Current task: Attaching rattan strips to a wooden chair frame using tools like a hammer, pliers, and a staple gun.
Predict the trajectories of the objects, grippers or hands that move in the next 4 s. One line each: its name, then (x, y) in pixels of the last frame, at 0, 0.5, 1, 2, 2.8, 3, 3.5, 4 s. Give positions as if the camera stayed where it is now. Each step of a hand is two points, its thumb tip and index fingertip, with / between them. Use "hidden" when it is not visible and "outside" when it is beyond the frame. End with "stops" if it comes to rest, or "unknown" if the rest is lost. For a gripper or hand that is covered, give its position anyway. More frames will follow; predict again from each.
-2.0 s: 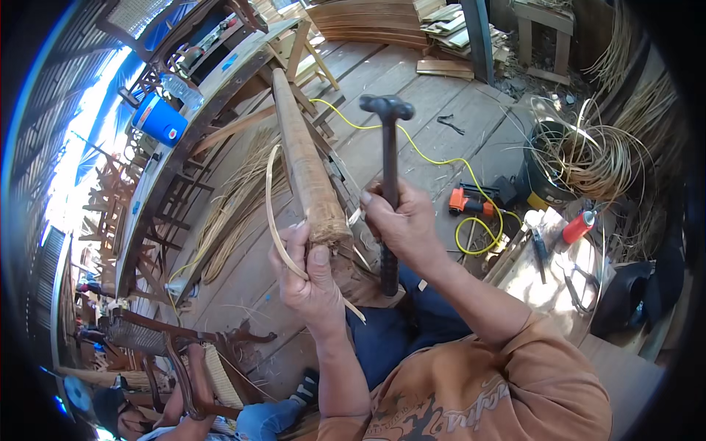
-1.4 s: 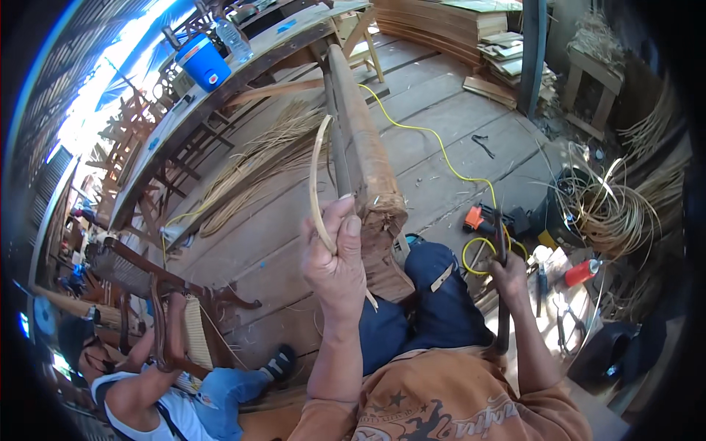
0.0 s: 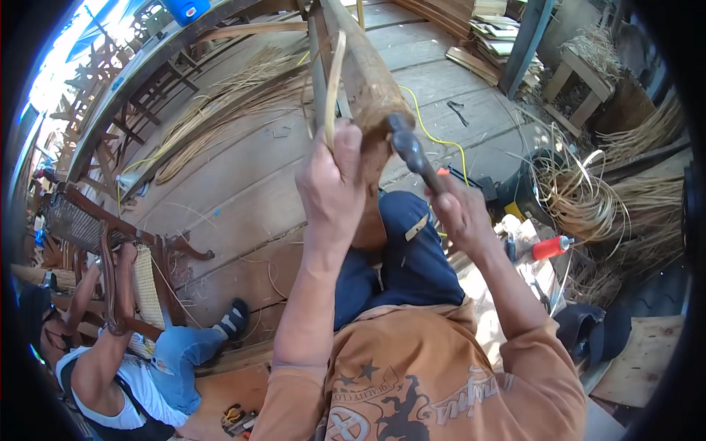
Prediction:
ball-peen hammer: (425, 171) (408, 179) (386, 185) (484, 338) (453, 329) (453, 329) (453, 329) hidden
wooden chair frame: (366, 94) (364, 96) (363, 102) (379, 121) (351, 97) (340, 99) (353, 101) (355, 105)
rattan strip: (330, 121) (310, 115) (298, 122) (318, 119) (340, 143) (345, 139) (337, 152) (304, 153)
left hand: (355, 134)/(350, 133) (333, 131)/(348, 131) (320, 129)/(349, 132) (352, 124)/(339, 141) (351, 158)/(374, 164) (355, 166)/(364, 162) (354, 180)/(360, 178) (320, 169)/(342, 157)
right hand: (437, 200)/(436, 201) (427, 211)/(429, 204) (418, 206)/(420, 196) (475, 336)/(479, 334) (461, 217)/(462, 211) (467, 201)/(477, 167) (427, 165)/(445, 135) (388, 181)/(397, 176)

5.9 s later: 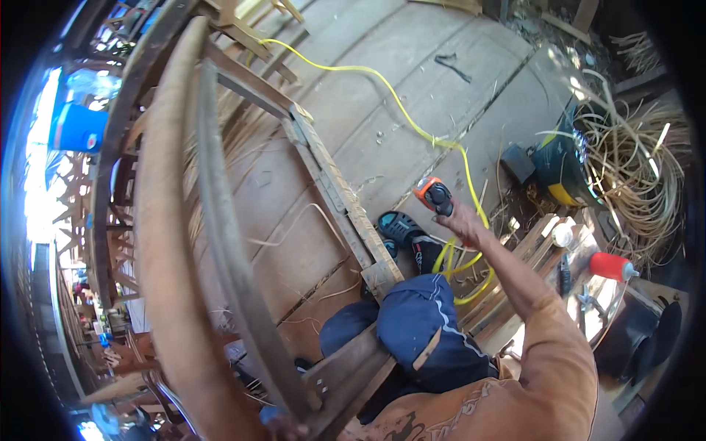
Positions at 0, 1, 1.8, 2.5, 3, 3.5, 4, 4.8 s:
orange pneumatic staple gun: (438, 198) outside outside outside outside outside outside (452, 235)
wooden chair frame: (237, 237) (251, 376) (256, 376) (247, 366) (231, 391) (236, 417) (230, 408) (212, 435)
rattan strip: hidden (259, 393) (258, 394) (250, 392) (251, 409) (276, 427) (272, 418) outside
yellow air hose: (455, 147) (281, 344) (441, 423) (431, 434) outside outside (244, 376) (382, 161)
left hand: (291, 383)/(266, 380) (286, 416)/(312, 398) (284, 416)/(311, 397) (276, 414)/(299, 393) outside/(304, 404) outside/(318, 421) outside/(312, 421) outside
right hand: (440, 222)/(446, 212) outside outside outside outside outside outside (473, 243)/(470, 228)

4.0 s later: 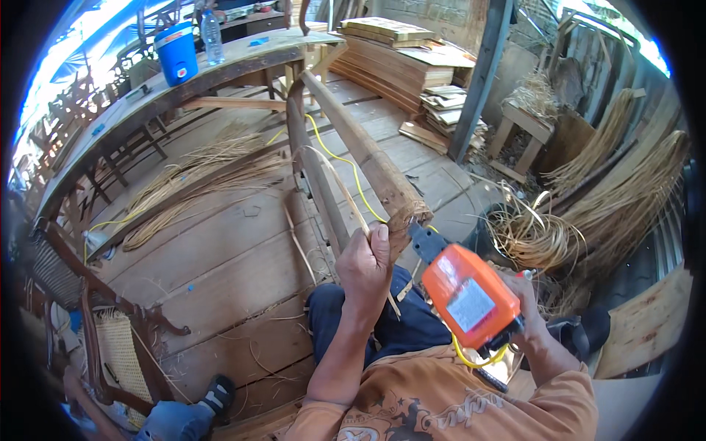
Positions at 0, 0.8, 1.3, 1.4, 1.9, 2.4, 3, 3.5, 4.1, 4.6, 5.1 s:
orange pneumatic staple gun: (468, 289) (409, 242) (398, 260) (408, 247) (481, 272) (474, 270) (480, 259) (493, 259) (418, 273) (431, 294) (431, 294)
wooden chair frame: (370, 176) (359, 179) (360, 177) (367, 177) (366, 173) (361, 172) (355, 170) (362, 179) (366, 175) (364, 181) (385, 208)
rattan strip: (359, 218) (298, 235) (333, 207) (337, 203) (360, 205) (368, 203) (373, 199) (329, 223) (277, 163) (286, 142) (323, 172)
yellow air hose: (359, 187) (443, 157) (430, 165) (443, 133) (461, 182) (436, 180) (440, 162) (441, 184) (437, 180) (418, 261) (418, 261)
left hand: (381, 228)/(377, 230) (368, 250)/(368, 254) (371, 259)/(366, 263) (375, 255)/(370, 260) (381, 240)/(377, 243) (386, 237)/(382, 236) (389, 235)/(381, 234) (347, 268)/(349, 263) (325, 265)/(309, 254) (320, 258)/(291, 240) (343, 260)/(312, 230)
right hand: (477, 330)/(477, 269) (419, 254)/(417, 248) (408, 274)/(408, 271) (414, 266)/(416, 265) (483, 274)/(475, 251) (487, 272)/(479, 245) (499, 256)/(487, 232) (504, 264)/(489, 235) (413, 280)/(414, 276) (409, 289)/(408, 286) (463, 356)/(466, 354)

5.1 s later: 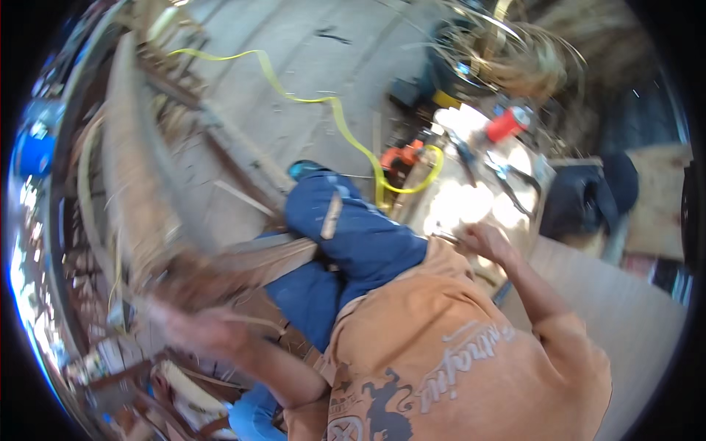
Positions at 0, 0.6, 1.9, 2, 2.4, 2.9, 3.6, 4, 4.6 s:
ball-peen hammer: (469, 243) (361, 233) (266, 246) (267, 235) (279, 246) (259, 253) (271, 242) (440, 192) hidden
wooden chair frame: (176, 198) (150, 203) (173, 177) (172, 180) (178, 176) (187, 173) (191, 177) (172, 222) (172, 222)
rattan strip: (94, 237) (121, 297) (129, 257) (124, 265) (125, 269) (116, 275) (119, 281) (129, 334) (162, 396)
left hand: (184, 304)/(143, 289) (123, 299)/(135, 260) (135, 266)/(135, 225) (129, 273)/(127, 229) (127, 281)/(127, 232) (118, 290)/(136, 240) (117, 292)/(138, 247) (132, 344)/(130, 307) (138, 403)/(121, 363)
right hand: (465, 237)/(468, 231) (403, 262)/(386, 236) (336, 253)/(331, 223) (335, 242)/(334, 212) (335, 246)/(330, 213) (329, 255)/(327, 217) (330, 239)/(327, 202) (451, 206)/(460, 205) (338, 314)/(327, 306)

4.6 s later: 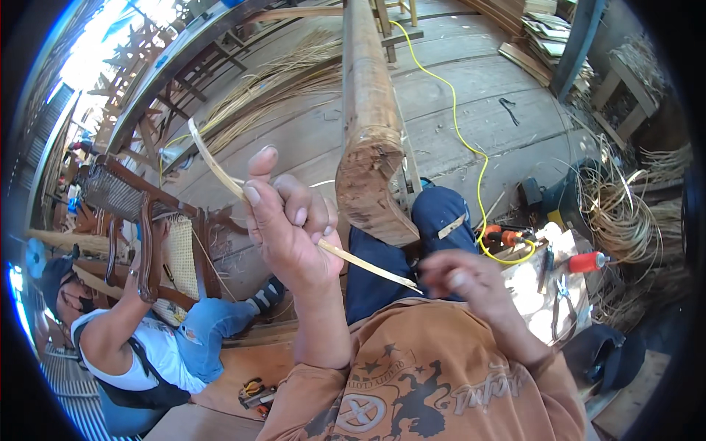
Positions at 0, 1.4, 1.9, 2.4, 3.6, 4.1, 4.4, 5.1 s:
orange pneumatic staple gun: (502, 236) (502, 236) (502, 236) (502, 236) (502, 236) (502, 240) (500, 223) (541, 185)
rattan strip: (276, 215) (433, 265) (423, 264) (464, 276) (391, 261) (380, 276) (384, 268) (387, 262)
black-handled pliers: (563, 303) (563, 303) (563, 303) (560, 293) (538, 324) stops
left hand: (238, 195)/(266, 154) (424, 267)/(422, 270) (412, 271)/(413, 267) (454, 277)/(451, 275) (405, 267)/(410, 263) (381, 271)/(376, 274) (383, 269)/(380, 268) (380, 271)/(385, 264)
right hand: (455, 279)/(438, 273) (505, 262)/(499, 269) (495, 258)/(493, 256) (551, 298)/(568, 288) (511, 277)/(519, 263) (492, 244)/(493, 244) (488, 221)/(491, 225) (536, 188)/(541, 188)

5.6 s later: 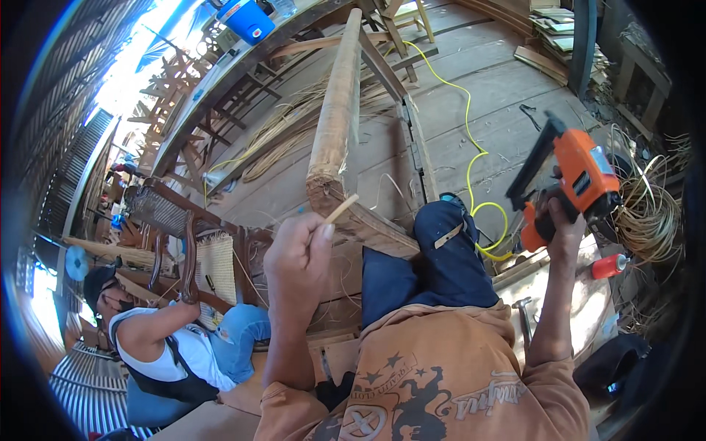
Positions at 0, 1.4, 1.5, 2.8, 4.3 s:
orange pneumatic staple gun: (565, 182) (466, 279) (467, 281) (441, 264) (430, 304)
wooden chair frame: (359, 149) (352, 172) (353, 173) (351, 179) (375, 167)
rattan strip: (336, 213) (339, 168) (341, 169) (340, 168) (339, 197)
yellow air hose: (481, 154) (467, 346) (467, 346) (466, 344) (466, 187)
left hand: (324, 229)/(321, 227) (323, 181)/(308, 186) (326, 181)/(306, 187) (328, 178)/(314, 188) (333, 212)/(318, 176)
right hand: (548, 204)/(548, 195) (515, 212)/(480, 222) (501, 214)/(474, 224) (455, 205)/(443, 215) (544, 306)/(546, 306)

